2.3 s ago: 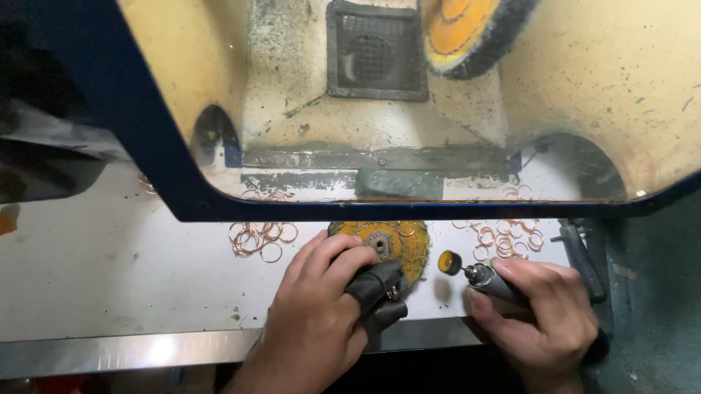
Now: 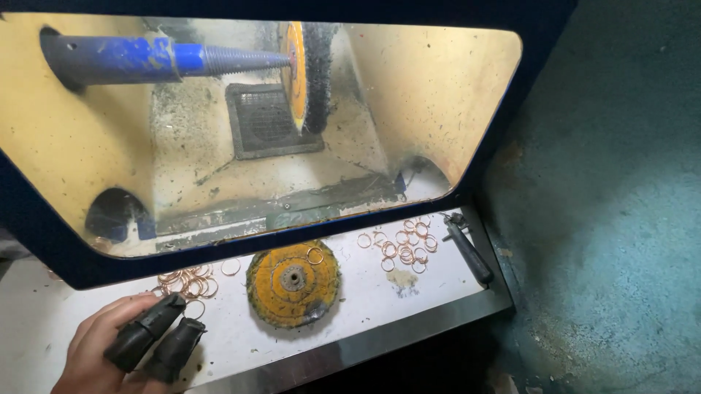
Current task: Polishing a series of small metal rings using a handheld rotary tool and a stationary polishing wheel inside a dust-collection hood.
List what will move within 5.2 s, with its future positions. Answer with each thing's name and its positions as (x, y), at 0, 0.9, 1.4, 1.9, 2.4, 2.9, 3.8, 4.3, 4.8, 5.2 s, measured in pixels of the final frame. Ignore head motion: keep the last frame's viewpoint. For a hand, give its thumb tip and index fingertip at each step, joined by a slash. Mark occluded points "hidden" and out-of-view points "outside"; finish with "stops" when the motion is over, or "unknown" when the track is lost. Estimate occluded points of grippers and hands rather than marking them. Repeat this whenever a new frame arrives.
small copper ring: hidden (399, 249) (305, 294) (308, 296) (300, 307) (301, 312) (317, 313) (315, 317) stops
thin copper ring: (314, 255) (314, 255) (314, 255) (314, 255) (314, 255) (314, 255) (315, 259) (324, 312) stops
left hand: (175, 353)/(157, 300) (200, 349)/(179, 300) (196, 346)/(180, 307) (214, 358)/(196, 310) (283, 342)/(270, 301) (292, 343)/(283, 316) (301, 337)/(300, 319) (298, 341)/(300, 320) (292, 341)/(296, 325) (292, 341)/(295, 333)

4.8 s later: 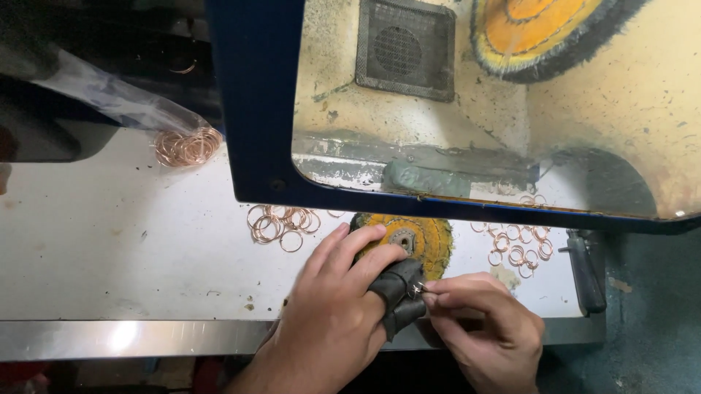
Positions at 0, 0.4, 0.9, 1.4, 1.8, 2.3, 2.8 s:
left hand: (386, 308)/(393, 293) (385, 307)/(390, 300) (390, 304)/(391, 297) (388, 302)/(387, 300) (380, 315)/(379, 312) (392, 305)/(392, 296) (387, 301)/(384, 302)
right hand: (432, 304)/(441, 299) (434, 307)/(438, 289) (430, 298)/(446, 290) (428, 302)/(434, 290) (421, 306)/(435, 289) (449, 294)/(455, 273) (431, 302)/(420, 289)

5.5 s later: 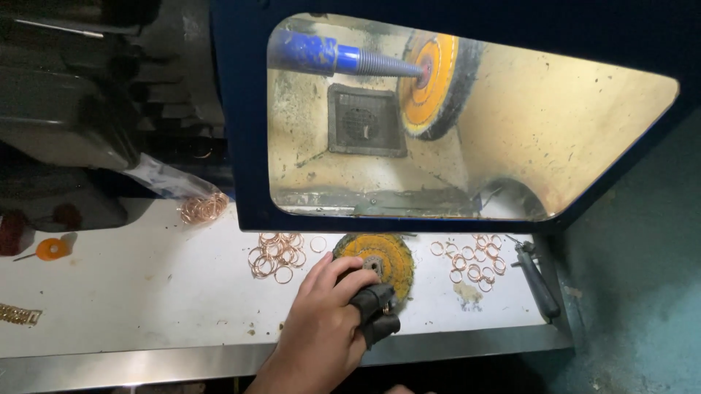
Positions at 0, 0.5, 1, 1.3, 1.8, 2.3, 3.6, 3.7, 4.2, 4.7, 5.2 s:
handheld rotary tool: hidden (425, 265) (417, 260) (446, 275) (439, 303) (428, 302) stops
small copper ring: (388, 308) (386, 280) (385, 279) (383, 292) (385, 301) stops
thin copper ring: (390, 308) (388, 280) (387, 279) (386, 292) (387, 301) stops
left hand: (372, 320)/(380, 299) (364, 292)/(387, 270) (350, 293)/(360, 290) (360, 307)/(372, 291) (376, 315)/(366, 312) (358, 323)/(360, 319) (356, 317)/(365, 309) (354, 318)/(364, 308) (356, 315)/(376, 298) (357, 316)/(376, 296) (366, 318)/(376, 300)

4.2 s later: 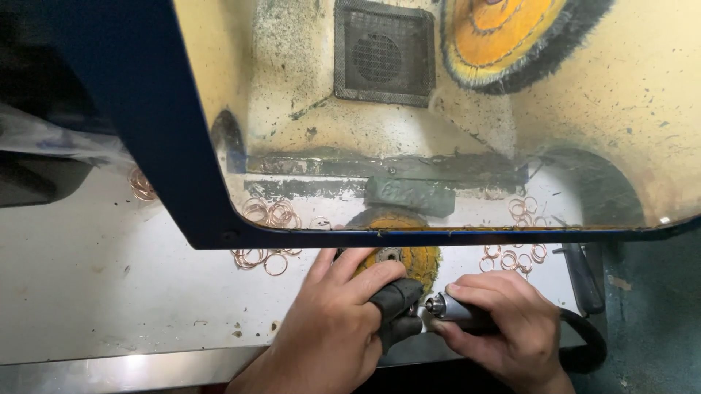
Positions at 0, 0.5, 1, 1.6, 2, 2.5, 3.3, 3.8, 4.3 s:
left hand: (374, 322)/(398, 301) (374, 321)/(398, 298) (385, 323)/(397, 301) (373, 324)/(378, 318) (374, 324)/(391, 306) (375, 323)/(392, 307) (370, 325)/(385, 316) stops

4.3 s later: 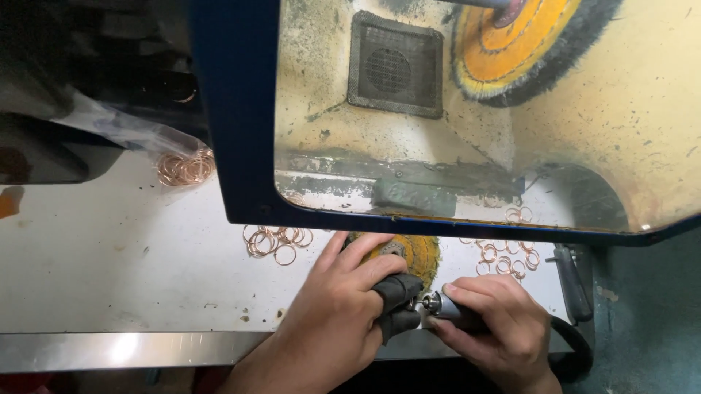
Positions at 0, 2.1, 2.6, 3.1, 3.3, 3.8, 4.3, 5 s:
small copper rings: hidden (521, 268) (521, 268) (521, 268) (521, 268) (521, 268) (508, 260) (411, 294)
left hand: (378, 315)/(385, 310) (247, 284)/(239, 221) (246, 288)/(244, 232) (263, 283)/(259, 236) (260, 286)/(265, 236) (259, 288)/(257, 233) (266, 294)/(258, 233) (268, 293)/(259, 244)

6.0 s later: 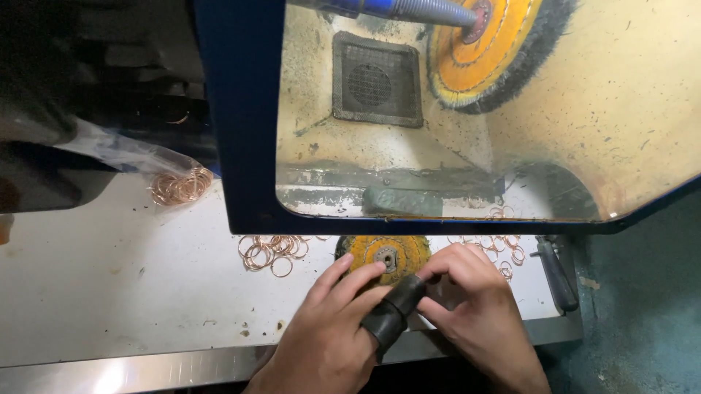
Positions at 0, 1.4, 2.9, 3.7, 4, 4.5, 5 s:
small copper rings: hidden (405, 302) (404, 300) (412, 302) (407, 311) (403, 306) (421, 296)
left hand: (379, 321)/(401, 298) (371, 331)/(386, 294) (392, 316)/(387, 303) (400, 321)/(396, 297) (376, 338)/(379, 314) (393, 314)/(395, 282) (396, 326)/(405, 285)
right hand: (412, 296)/(421, 286) (414, 300)/(415, 290) (402, 306)/(412, 294) (409, 293)/(437, 287) (431, 290)/(456, 272) (414, 307)/(409, 294) (432, 294)/(428, 283)

